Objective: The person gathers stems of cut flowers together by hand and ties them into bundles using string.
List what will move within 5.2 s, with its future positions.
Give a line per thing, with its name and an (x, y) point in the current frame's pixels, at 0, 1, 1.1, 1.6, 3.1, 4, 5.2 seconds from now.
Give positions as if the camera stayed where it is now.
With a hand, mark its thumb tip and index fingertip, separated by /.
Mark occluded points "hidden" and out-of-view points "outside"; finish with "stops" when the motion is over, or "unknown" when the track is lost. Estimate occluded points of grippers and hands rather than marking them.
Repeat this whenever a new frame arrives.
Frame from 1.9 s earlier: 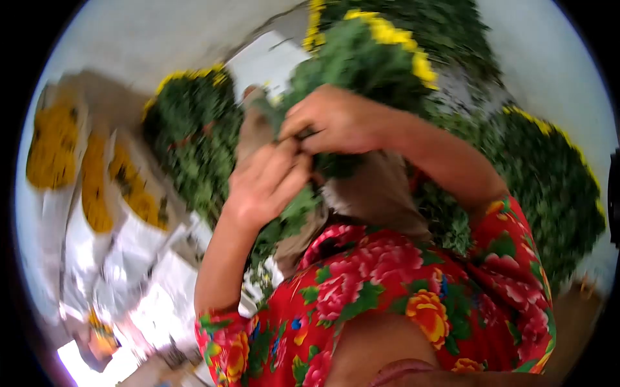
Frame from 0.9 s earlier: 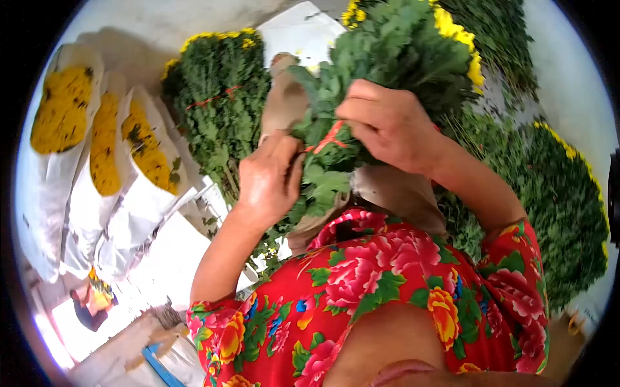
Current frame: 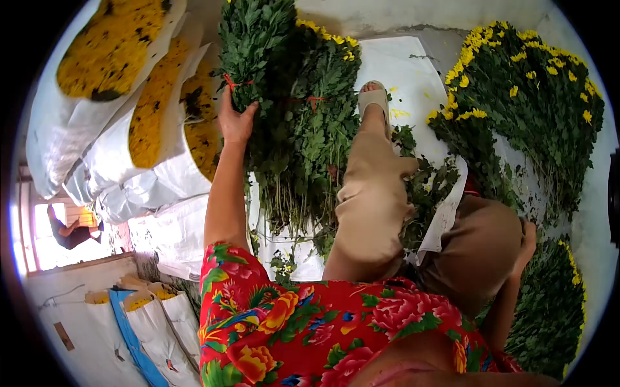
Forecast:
bundle of yellow chrysanthemums: (254, 58) (300, 77) stops
bundle of yellow chrysanthemums: (475, 155) (490, 174) (470, 187) (455, 190) (447, 184) (451, 179) (426, 183)
red string: (232, 82) (253, 92) stops
left hand: (256, 102)/(229, 85) (479, 184)/(460, 170) (481, 180)/(448, 171) (452, 175)/(455, 175) (457, 168)/(463, 173) (453, 163)/(456, 164) (438, 162)/(442, 164)
right hand: (513, 226)/(516, 220) (497, 221)/(505, 209) (481, 235)/(484, 224) (473, 215)/(479, 198) (468, 217)/(468, 199) (478, 218)/(482, 201) (494, 212)/(498, 207)

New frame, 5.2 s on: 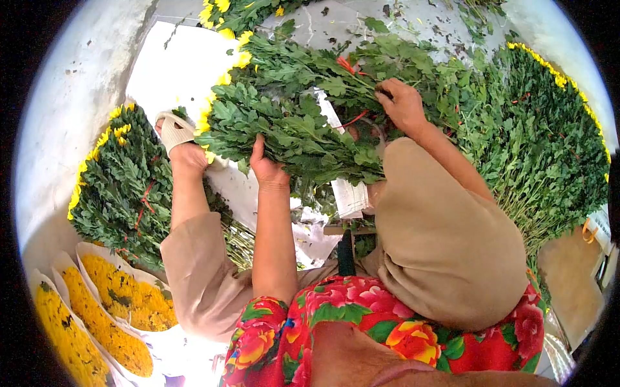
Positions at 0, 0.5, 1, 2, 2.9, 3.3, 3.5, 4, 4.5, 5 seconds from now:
bundle of yellow chrysanthemums: (286, 135) (276, 146) (275, 141) (273, 140) (274, 140) (279, 139) (266, 131) (265, 102) (266, 106) (256, 96)
left hand: (256, 134)/(267, 121) (250, 142)/(258, 129) (249, 142)/(258, 130) (251, 138)/(261, 126) (252, 138)/(262, 126) (255, 135)/(267, 123) (244, 130)/(258, 116) (262, 126)/(267, 98) (261, 120)/(274, 97) (263, 89)/(270, 77)
right hand: (378, 98)/(379, 88) (350, 92)/(337, 62) (359, 86)/(353, 68) (343, 86)/(336, 60) (343, 64)/(335, 50) (346, 89)/(328, 64) (360, 87)/(341, 58) (362, 130)/(330, 112) (309, 153)/(288, 81) (309, 142)/(272, 86)

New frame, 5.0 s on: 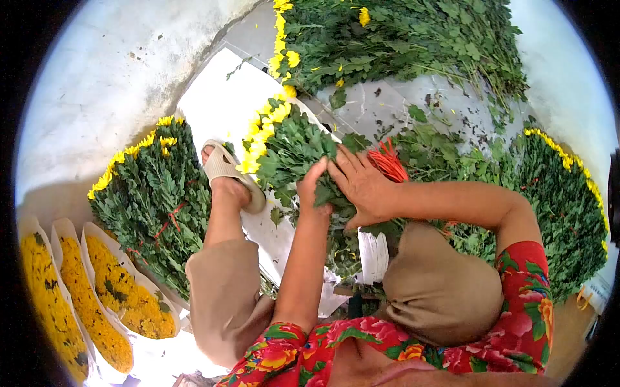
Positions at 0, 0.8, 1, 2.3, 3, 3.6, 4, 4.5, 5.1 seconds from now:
bundle of yellow chrysanthemums: (315, 164) (324, 164) (317, 165) (309, 165) (300, 177) (288, 190) (287, 186) (290, 179) (291, 182)
left hand: (322, 161)/(328, 149) (306, 154)/(316, 143) (300, 156)/(309, 144) (292, 168)/(301, 153) (282, 177)/(288, 161) (269, 192)/(272, 174) (270, 192)/(274, 170) (274, 184)/(279, 164) (275, 185)/(280, 164)
right hand: (349, 215)/(332, 161) (367, 64)/(364, 47) (373, 68)/(365, 56) (373, 91)/(365, 71) (380, 88)/(368, 78) (332, 125)/(333, 110) (352, 89)/(345, 81) (338, 68)/(329, 64) (344, 83)/(336, 76)

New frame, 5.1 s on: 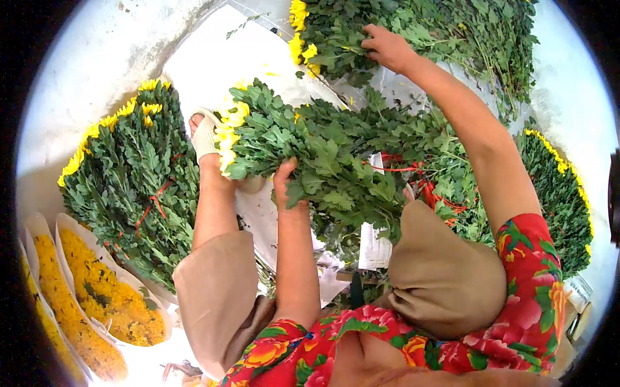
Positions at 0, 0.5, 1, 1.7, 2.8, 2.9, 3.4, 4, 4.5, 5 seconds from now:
bundle of yellow chrysanthemums: (308, 160) (305, 154) (260, 237) (212, 335) (204, 338) (206, 344) (206, 382) (90, 337) hidden hidden
handful of yellow chrysanthemum stems: (376, 126) (376, 126) (376, 126) (384, 135) (385, 128) (385, 124) (449, 78) (223, 216) hidden hidden
left hand: (290, 162)/(294, 138) (286, 158)/(288, 133) (208, 246)/(214, 226) (166, 380)/(143, 346) (163, 227)/(165, 188) (164, 280)/(160, 243) outside/(180, 374) (200, 355)/(162, 360) outside unknown
right hand: (371, 54)/(363, 46) (390, 60)/(384, 50) unknown

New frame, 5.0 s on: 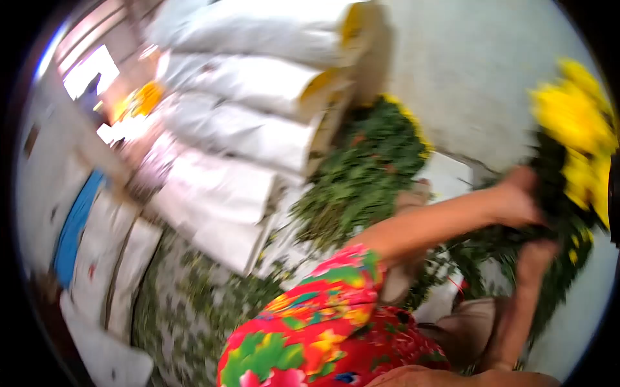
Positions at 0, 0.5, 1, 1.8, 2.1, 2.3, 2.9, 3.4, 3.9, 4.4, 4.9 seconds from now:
bundle of yellow chrysanthemums: (547, 184) (466, 214) (474, 271) (486, 290) (478, 279) (480, 278) (478, 280) (477, 280) (477, 281) (481, 280) (497, 309)
red string: hidden hidden hidden hidden hidden hidden hidden hidden (440, 348) (462, 359) (483, 243)
left hand: (550, 230)/(562, 192) (531, 289)/(540, 269) (493, 290)/(501, 270) (442, 288)/(468, 262) (443, 284)/(466, 257) (444, 281)/(463, 256) (442, 280)/(460, 255) (441, 280)/(463, 251) (442, 280)/(462, 253) (449, 278)/(462, 251) (463, 307)/(474, 288)
right hand: (514, 232)/(523, 216) (479, 296)/(481, 286) (480, 326)/(514, 296) (487, 297)/(496, 278) (509, 333)/(522, 324) (472, 332)/(475, 333) (443, 344)/(441, 344) (437, 339)/(435, 346) (441, 348)/(441, 351) (461, 366)/(461, 365) (486, 314)/(491, 306)

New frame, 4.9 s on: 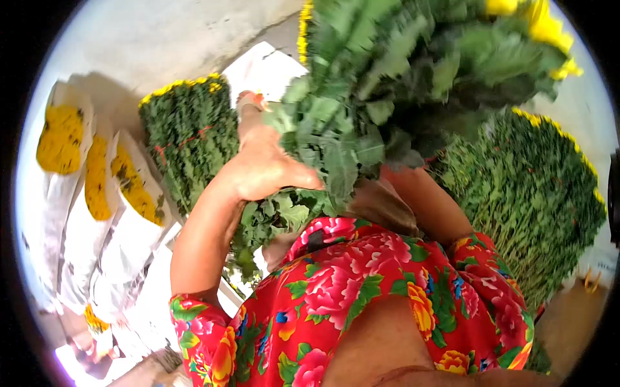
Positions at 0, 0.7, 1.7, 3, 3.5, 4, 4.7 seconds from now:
bundle of yellow chrysanthemums: (373, 111) (309, 138) (292, 171) (290, 177) (293, 176) (299, 176) (298, 175)
red string: (258, 99) (263, 136) (299, 182) (263, 174) (297, 186) (290, 174) (289, 172)
left hand: (308, 176)/(304, 139) (299, 161)/(281, 139) (277, 165)/(287, 173) (294, 176)/(284, 173) (286, 187)/(277, 188) (274, 173)/(270, 169) (283, 151)/(285, 159)
right hand: (377, 125)/(375, 111) (302, 191)/(304, 185) (288, 154)/(290, 148) (300, 190)/(301, 186) (299, 164)/(288, 159) (318, 182)/(315, 181) (306, 183)/(316, 187)

